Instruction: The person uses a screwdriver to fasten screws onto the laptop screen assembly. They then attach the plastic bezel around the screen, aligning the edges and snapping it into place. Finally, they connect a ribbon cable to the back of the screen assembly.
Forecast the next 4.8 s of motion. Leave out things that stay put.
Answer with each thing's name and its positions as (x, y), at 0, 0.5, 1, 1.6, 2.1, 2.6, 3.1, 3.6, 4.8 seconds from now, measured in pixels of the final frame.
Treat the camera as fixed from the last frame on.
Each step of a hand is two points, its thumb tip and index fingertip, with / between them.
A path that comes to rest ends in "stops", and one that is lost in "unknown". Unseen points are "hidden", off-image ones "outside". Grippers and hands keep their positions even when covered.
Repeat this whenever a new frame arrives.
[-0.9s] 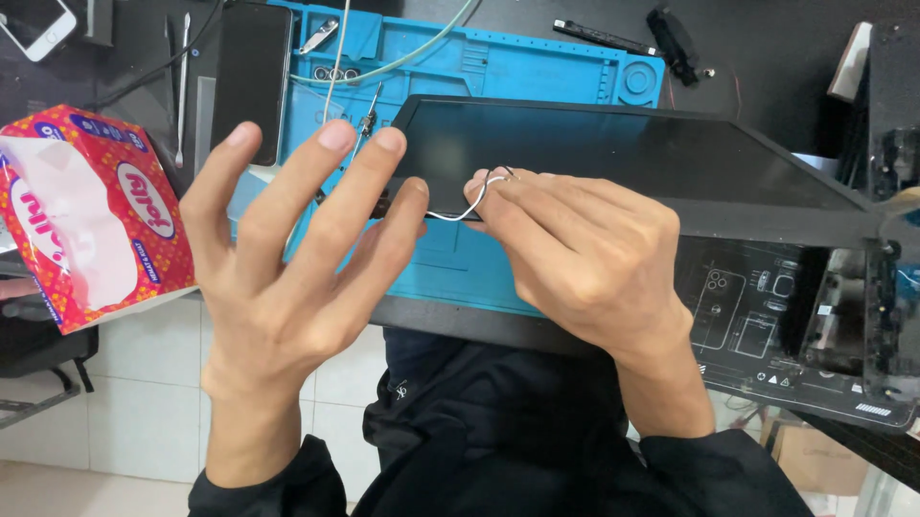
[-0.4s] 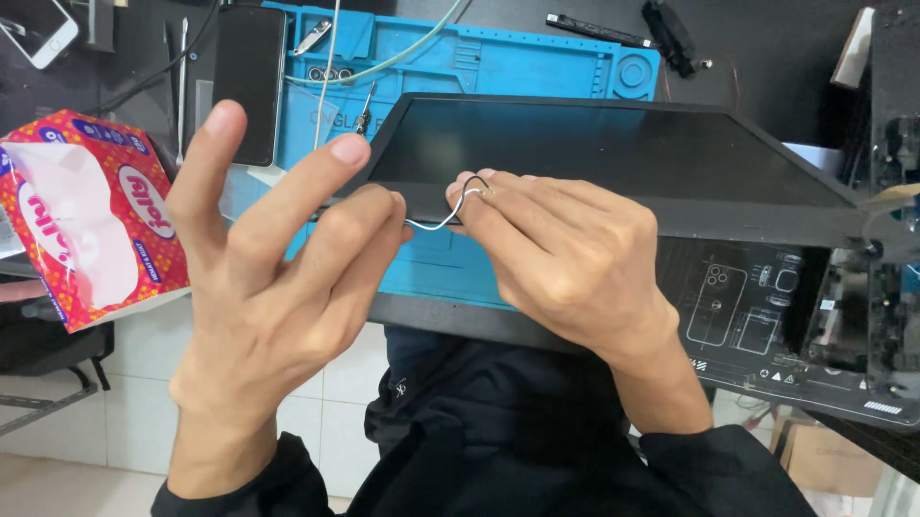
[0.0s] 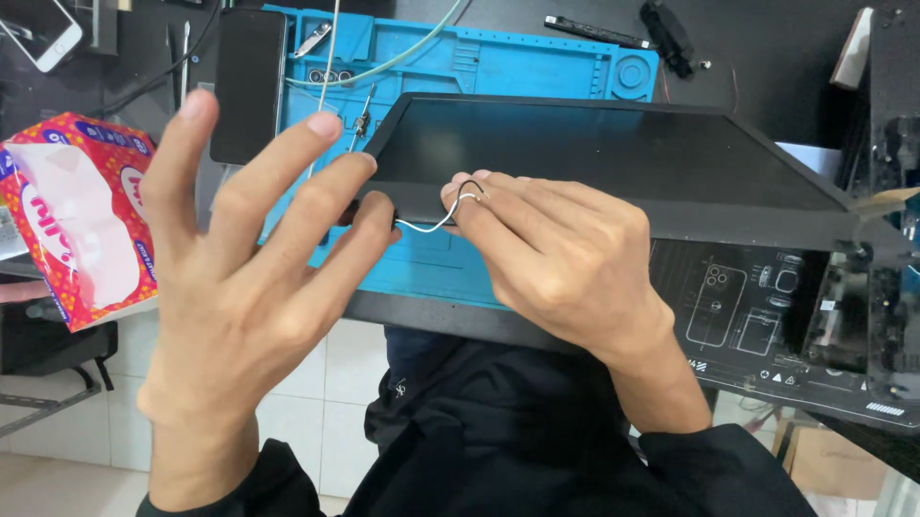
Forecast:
black Acer laptop screen assembly: (578, 158) (575, 156) (567, 160) (566, 162) (573, 162) (576, 166) (576, 160) (569, 160) (558, 171)
left hand: (364, 210)/(369, 205) (371, 212)/(365, 212) (399, 202)/(404, 212) (414, 207)/(424, 212) (437, 197)/(449, 204) (469, 217)/(481, 209) (468, 206)/(484, 213) (357, 220)/(323, 182) (380, 286)/(382, 280)
right hand: (459, 206)/(467, 203) (455, 217)/(443, 191) (469, 219)/(461, 211) (473, 213)/(468, 207) (522, 222)/(515, 212) (522, 222)/(515, 212) (523, 224)/(510, 212) (520, 206)/(519, 205) (512, 280)/(468, 246)

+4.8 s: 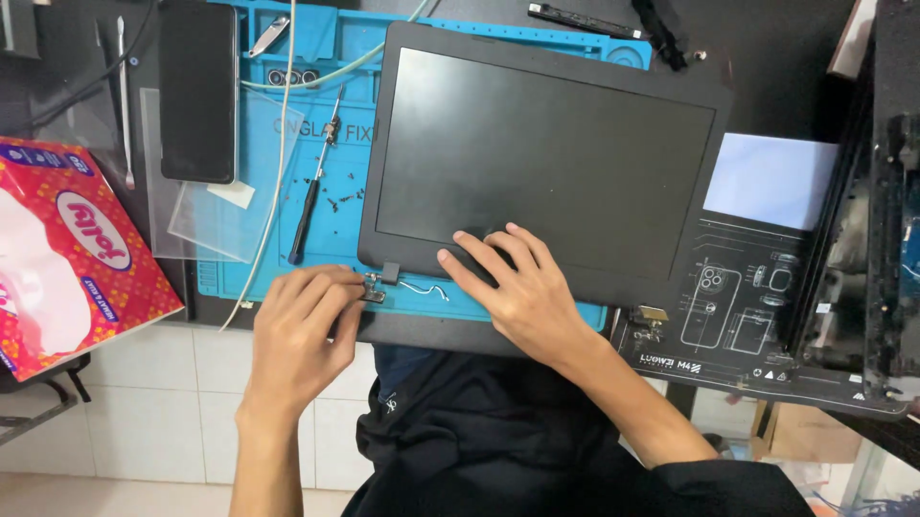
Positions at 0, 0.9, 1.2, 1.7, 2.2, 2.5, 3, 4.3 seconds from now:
black Acer laptop screen assembly: (543, 164) (544, 165) (548, 175) (533, 174) (538, 176) (552, 186) (594, 218) (541, 172)
left hand: (356, 300)/(357, 295) (435, 306)/(405, 250) (425, 303)/(403, 251) (463, 322)/(457, 259) (409, 236)/(374, 185) (416, 239)/(372, 177) (423, 250)/(405, 210) (392, 199)/(374, 174)
right hand: (499, 282)/(449, 251) (480, 288)/(457, 256) (490, 293)/(466, 259) (513, 301)/(506, 270) (657, 230)/(724, 175) (699, 207)/(720, 166) (758, 226)/(768, 194) (702, 177)/(733, 138)

